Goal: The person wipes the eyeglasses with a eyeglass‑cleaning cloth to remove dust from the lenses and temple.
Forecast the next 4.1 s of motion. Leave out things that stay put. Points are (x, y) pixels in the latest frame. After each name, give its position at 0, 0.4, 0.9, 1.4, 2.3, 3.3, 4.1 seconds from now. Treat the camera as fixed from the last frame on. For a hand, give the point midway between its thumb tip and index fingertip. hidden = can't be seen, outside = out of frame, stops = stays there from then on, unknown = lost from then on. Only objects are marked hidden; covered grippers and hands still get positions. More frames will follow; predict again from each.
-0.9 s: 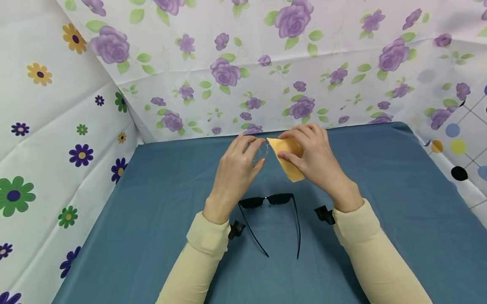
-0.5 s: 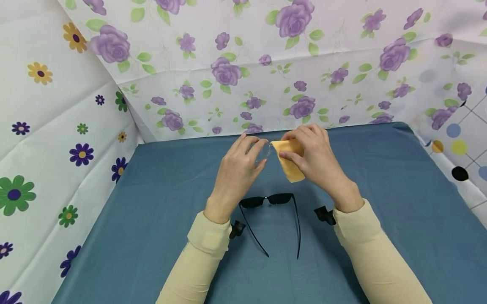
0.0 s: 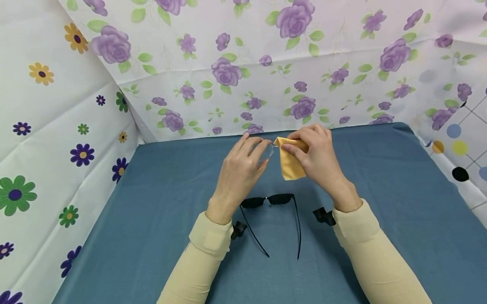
thin metal-framed eyeglasses: (272, 148) (272, 147) (272, 146) (265, 143) (263, 139) (267, 138) (268, 139)
yellow cleaning cloth: (291, 157) (299, 151) (296, 152) (281, 148) (283, 139) (285, 149) (285, 149)
left hand: (265, 152) (259, 149) (261, 149) (257, 147) (254, 144) (261, 145) (263, 144)
right hand: (280, 146) (290, 139) (286, 139) (274, 143) (278, 140) (286, 137) (293, 138)

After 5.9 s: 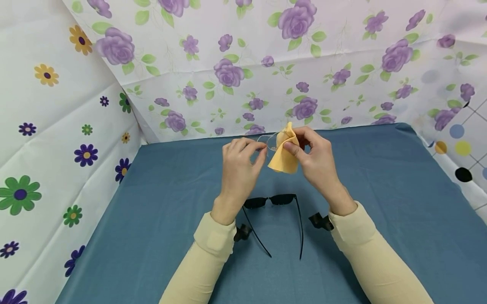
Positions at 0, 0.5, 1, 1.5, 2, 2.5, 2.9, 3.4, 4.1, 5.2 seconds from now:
thin metal-framed eyeglasses: (269, 143) (270, 147) (270, 152) (269, 154) (271, 153) (274, 155) (272, 158) (266, 151) (263, 147) (267, 152)
yellow cleaning cloth: (285, 151) (284, 152) (285, 153) (284, 155) (285, 155) (297, 148) (289, 153) (278, 159) (270, 171) (300, 144)
left hand: (264, 149) (264, 151) (267, 156) (267, 156) (268, 157) (267, 157) (265, 157) (257, 152) stops
right hand: (281, 141) (282, 139) (281, 141) (279, 142) (280, 142) (294, 135) (284, 145) (272, 161) (264, 170) (299, 134)

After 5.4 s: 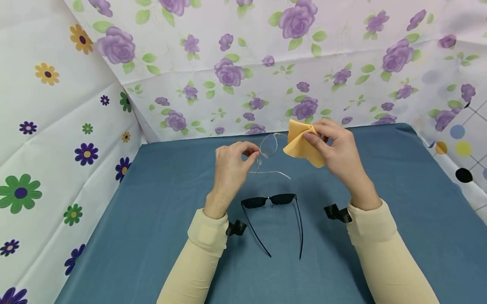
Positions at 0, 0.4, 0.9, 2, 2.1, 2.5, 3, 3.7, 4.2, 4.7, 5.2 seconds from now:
thin metal-framed eyeglasses: (269, 155) (271, 159) (271, 160) (274, 161) (274, 161) (272, 159) (266, 150) (265, 146) (263, 145) (260, 144) (258, 141)
yellow cleaning cloth: (303, 144) (302, 139) (295, 153) (299, 153) (299, 153) (297, 155) (302, 151) (308, 148) (307, 151) (307, 153) (314, 153)
left hand: (257, 152) (259, 155) (261, 156) (265, 156) (264, 156) (262, 153) (255, 146) (251, 143) (249, 142) (246, 141) (243, 139)
right hand: (300, 137) (299, 136) (285, 149) (287, 144) (287, 145) (288, 143) (296, 138) (301, 133) (300, 136) (298, 140) (303, 140)

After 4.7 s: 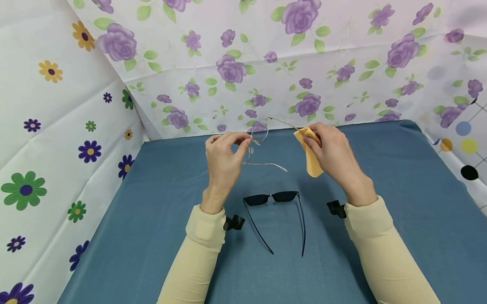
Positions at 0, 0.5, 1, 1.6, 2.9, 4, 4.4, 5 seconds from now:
thin metal-framed eyeglasses: (263, 141) (260, 139) (265, 145) (270, 151) (269, 151) (266, 143) (265, 141) (261, 139)
yellow cleaning cloth: (310, 150) (317, 151) (315, 143) (307, 140) (289, 129) (300, 131) (298, 134) (303, 142)
left hand: (248, 138) (245, 136) (252, 142) (259, 148) (260, 147) (252, 140) (251, 138) (247, 135)
right hand: (301, 137) (306, 137) (311, 128) (308, 129) (289, 135) (297, 131) stops

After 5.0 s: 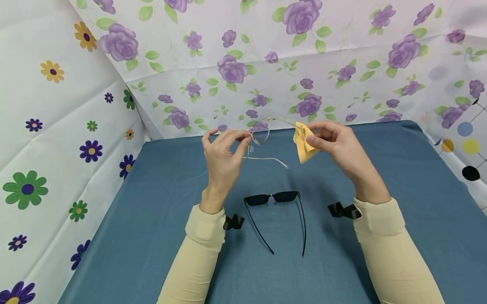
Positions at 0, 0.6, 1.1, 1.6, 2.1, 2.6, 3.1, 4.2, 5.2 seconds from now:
thin metal-framed eyeglasses: (262, 139) (260, 138) (253, 130) (246, 126) (248, 125) (256, 133) (253, 134) (249, 133) (247, 126)
yellow cleaning cloth: (304, 142) (309, 144) (313, 137) (299, 133) (255, 148) (257, 155) (272, 150) (287, 141) (267, 154)
left hand: (248, 135) (245, 134) (236, 129) (230, 127) (238, 130) (246, 134) (241, 133) (237, 133) (236, 131)
right hand: (301, 134) (306, 136) (309, 130) (293, 133) (257, 157) (258, 163) (274, 156) (288, 148) (268, 148)

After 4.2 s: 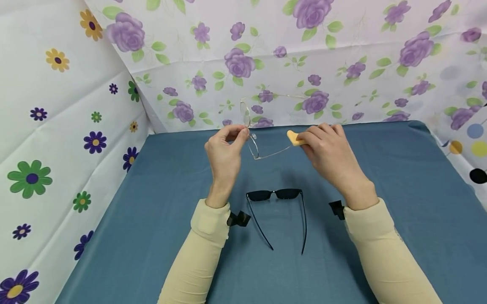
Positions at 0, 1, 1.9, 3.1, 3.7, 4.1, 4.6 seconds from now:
yellow cleaning cloth: (294, 139) (273, 150) (269, 147) (306, 130) (309, 132) (316, 126) (318, 127)
right hand: (295, 145) (275, 145) (269, 150) (305, 134) (308, 136) (315, 129) (317, 131)

